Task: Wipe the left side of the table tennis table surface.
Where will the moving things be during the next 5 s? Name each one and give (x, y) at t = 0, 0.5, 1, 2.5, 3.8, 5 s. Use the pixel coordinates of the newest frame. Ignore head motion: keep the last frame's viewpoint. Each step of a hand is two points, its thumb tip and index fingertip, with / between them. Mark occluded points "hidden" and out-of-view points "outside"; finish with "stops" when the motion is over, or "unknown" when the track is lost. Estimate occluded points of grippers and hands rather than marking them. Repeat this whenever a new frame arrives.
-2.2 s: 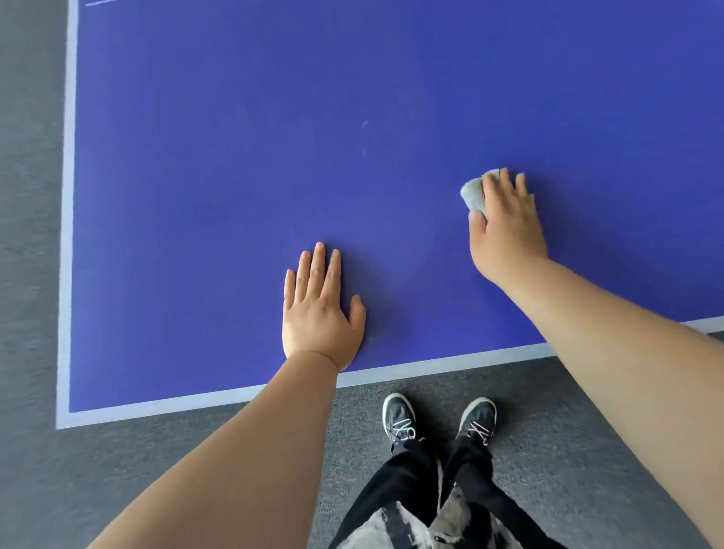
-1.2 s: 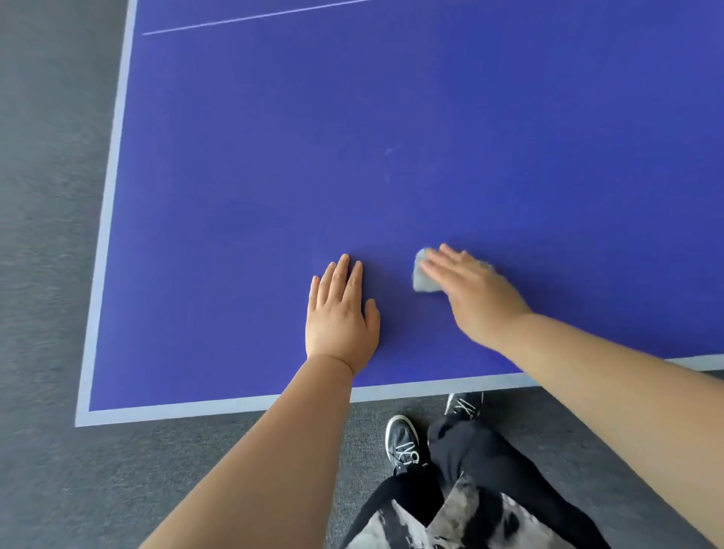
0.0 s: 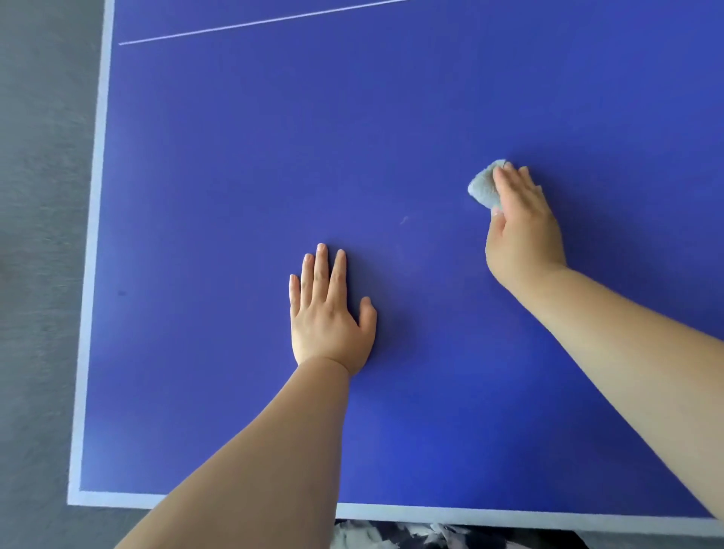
grey cleaning cloth: (496, 189) (455, 181) (414, 244) (393, 221) (414, 10) (347, 135)
left hand: (360, 299)/(334, 254) (357, 295)/(333, 253) (355, 297)/(333, 254) (306, 157)/(275, 130) (309, 156)/(275, 128) (304, 163)/(275, 131)
right hand: (506, 216)/(502, 171) (477, 208)/(456, 167) (444, 260)/(399, 229) (409, 238)/(379, 207) (405, 32)/outside (351, 147)/(328, 133)

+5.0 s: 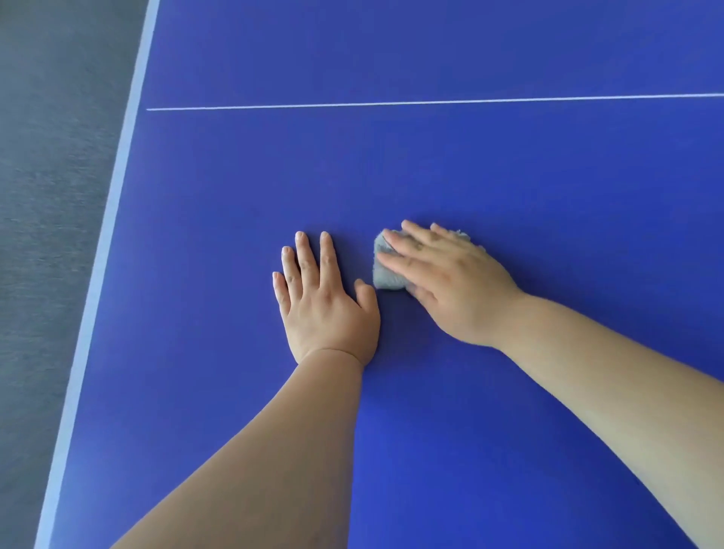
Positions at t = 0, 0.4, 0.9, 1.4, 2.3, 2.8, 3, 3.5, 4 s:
grey cleaning cloth: (407, 260) (387, 226) (410, 219) (399, 219) outside outside outside outside outside
left hand: (351, 285)/(319, 238) (346, 294)/(322, 244) (294, 379)/(271, 326) (293, 379)/(271, 325) (301, 402)/(285, 347) outside/(289, 506) stops
right hand: (411, 277)/(383, 252) (384, 242)/(371, 204) (409, 235)/(400, 197) (405, 235)/(390, 195) outside outside outside outside outside

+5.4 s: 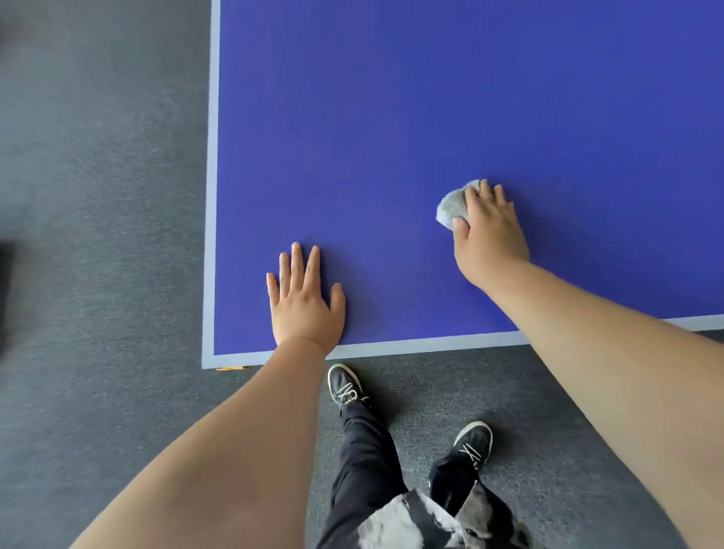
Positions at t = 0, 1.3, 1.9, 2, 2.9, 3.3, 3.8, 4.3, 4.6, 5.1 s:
grey cleaning cloth: (466, 208) (358, 281) (377, 314) (385, 342) (408, 128) (364, 165) (342, 174) (331, 164) (397, 50) (395, 14)
left hand: (333, 285)/(311, 249) (329, 287)/(310, 248) (325, 284)/(309, 248) (325, 284)/(310, 248) (301, 171)/(287, 146) (296, 160)/(290, 132) (297, 162)/(291, 136) (290, 159)/(289, 136) (279, 88)/(268, 63) (283, 79)/(268, 57)
right hand: (461, 219)/(471, 191) (358, 296)/(342, 261) (370, 344)/(348, 305) (387, 360)/(356, 338) (390, 134)/(410, 99) (369, 181)/(355, 146) (340, 183)/(325, 161) (326, 181)/(315, 156) (378, 52)/(407, 27) (382, 14)/outside

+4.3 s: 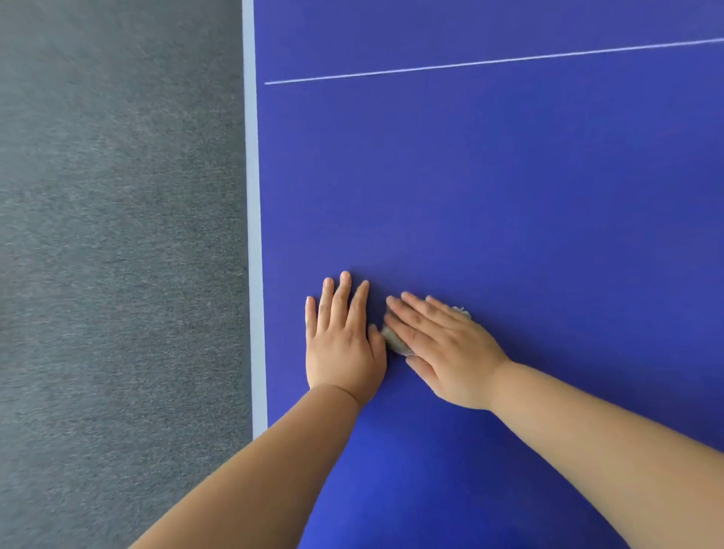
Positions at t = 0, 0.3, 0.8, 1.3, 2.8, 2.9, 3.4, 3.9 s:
grey cleaning cloth: (414, 329) (484, 186) (475, 136) (471, 124) (456, 142) (457, 148) (433, 171) (435, 348)
left hand: (364, 325)/(355, 285) (341, 221)/(326, 187) (345, 209)/(323, 175) (346, 212)/(324, 175) (345, 210)/(316, 172) (344, 210)/(316, 173) (342, 211)/(317, 173) (352, 320)/(343, 273)
right hand: (410, 353)/(391, 314) (461, 186)/(496, 160) (462, 136)/(488, 110) (457, 123)/(481, 95) (453, 149)/(441, 121) (453, 159)/(446, 126) (426, 177)/(432, 143) (429, 359)/(410, 325)

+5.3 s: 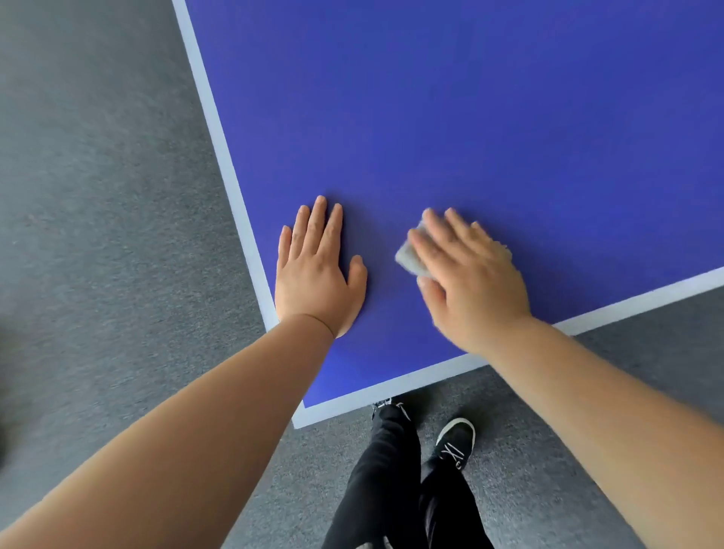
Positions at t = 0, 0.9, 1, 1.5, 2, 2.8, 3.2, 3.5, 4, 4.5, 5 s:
grey cleaning cloth: (439, 257) (456, 306) (490, 273) (440, 306) (350, 349) (392, 273) (425, 289) (267, 293) (294, 235) (275, 190) (337, 199)
left hand: (351, 256)/(331, 207) (347, 258)/(332, 209) (347, 261)/(333, 209) (320, 236)/(346, 187) (319, 235)/(347, 186) (320, 238)/(347, 187) (320, 234)/(347, 187) (307, 176)/(337, 140) (302, 128)/(334, 88) stops
right hand: (431, 274)/(422, 231) (447, 310)/(452, 268) (476, 276)/(501, 243) (424, 310)/(455, 273) (347, 340)/(383, 307) (360, 257)/(415, 241) (415, 277)/(466, 268) (242, 293)/(274, 261) (266, 230)/(304, 203) (263, 193)/(286, 161) (323, 195)/(357, 170)

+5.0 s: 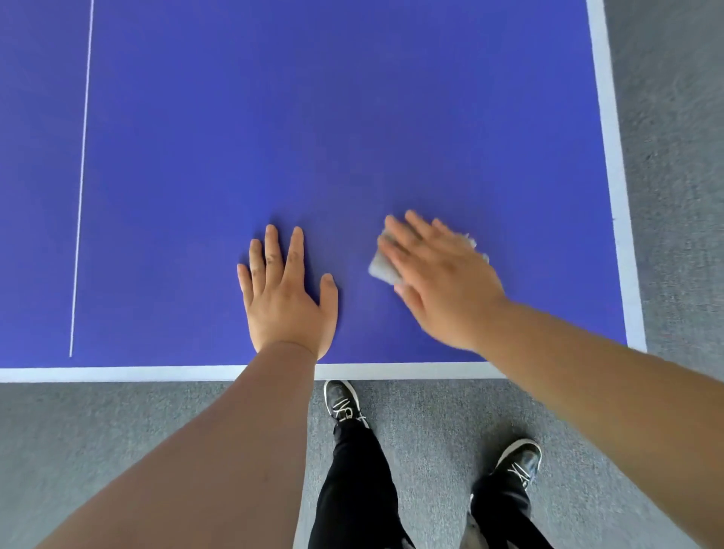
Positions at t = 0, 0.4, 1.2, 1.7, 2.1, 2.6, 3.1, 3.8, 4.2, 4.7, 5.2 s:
grey cleaning cloth: (414, 261) (433, 196) (314, 320) (342, 243) (348, 215) (325, 239) (306, 282) (303, 245) (222, 330) (204, 347) (182, 323)
left hand: (322, 277)/(290, 234) (323, 276)/(292, 233) (223, 254)/(197, 213) (226, 256)/(199, 214) (227, 255)/(199, 213) (226, 257)/(198, 214) (228, 256)/(199, 212) (152, 287)/(136, 242) (154, 285)/(140, 240) (155, 285)/(140, 239) (145, 287)/(137, 243)
right hand: (404, 274)/(391, 233) (414, 203)/(428, 157) (301, 340)/(295, 290) (319, 252)/(323, 208) (326, 221)/(341, 170) (304, 246)/(311, 198) (288, 293)/(285, 248) (285, 250)/(299, 207) (211, 352)/(194, 309) (191, 377)/(180, 335) (162, 342)/(163, 294)

